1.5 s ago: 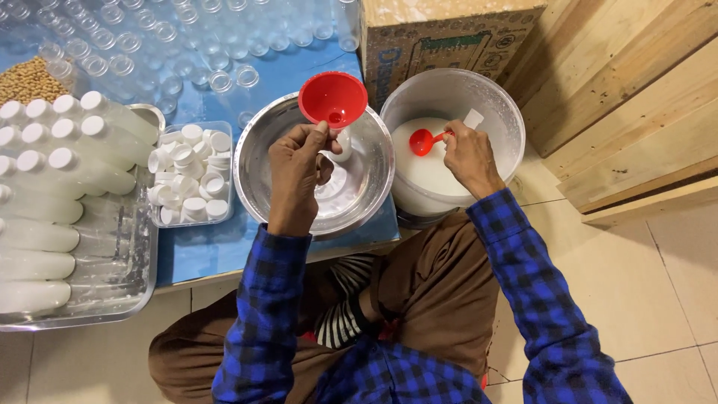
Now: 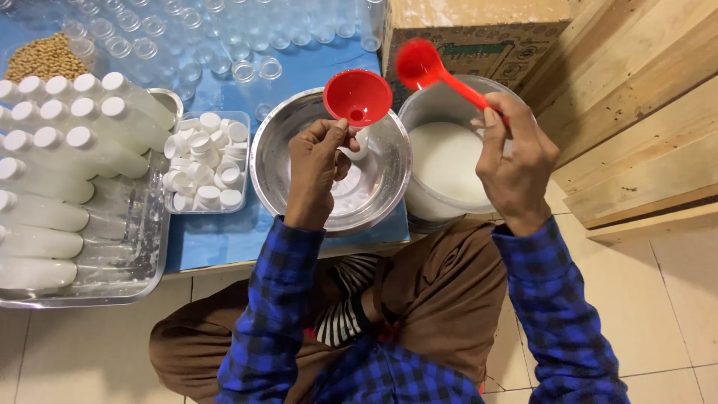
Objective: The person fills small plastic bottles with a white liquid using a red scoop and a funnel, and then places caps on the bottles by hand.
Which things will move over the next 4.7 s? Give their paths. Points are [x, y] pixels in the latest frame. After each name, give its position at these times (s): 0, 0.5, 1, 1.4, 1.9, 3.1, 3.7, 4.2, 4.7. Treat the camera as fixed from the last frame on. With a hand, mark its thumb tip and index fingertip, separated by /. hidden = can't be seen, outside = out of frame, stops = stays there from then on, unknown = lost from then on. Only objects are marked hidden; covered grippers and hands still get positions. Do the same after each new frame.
red plastic scoop: [438, 74] [443, 143] [449, 128] [426, 70] [373, 94] [447, 116] [374, 98] [444, 116] [438, 142]
right hand: [488, 109]/[481, 98] [462, 142]/[461, 136] [486, 129]/[482, 124] [498, 82]/[498, 71] [429, 122]/[414, 115] [497, 117]/[489, 111] [422, 126]/[405, 119] [473, 120]/[471, 113] [453, 137]/[452, 132]

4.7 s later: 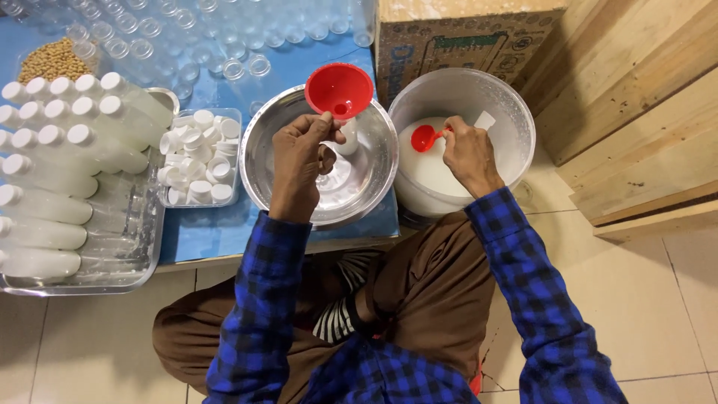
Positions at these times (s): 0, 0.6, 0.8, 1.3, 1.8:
red plastic scoop: [431, 137] [434, 106] [417, 70] [347, 92] [354, 80]
right hand: [446, 132]/[445, 127] [486, 101]/[481, 98] [489, 78]/[488, 67] [397, 125]/[382, 116] [406, 128]/[399, 117]

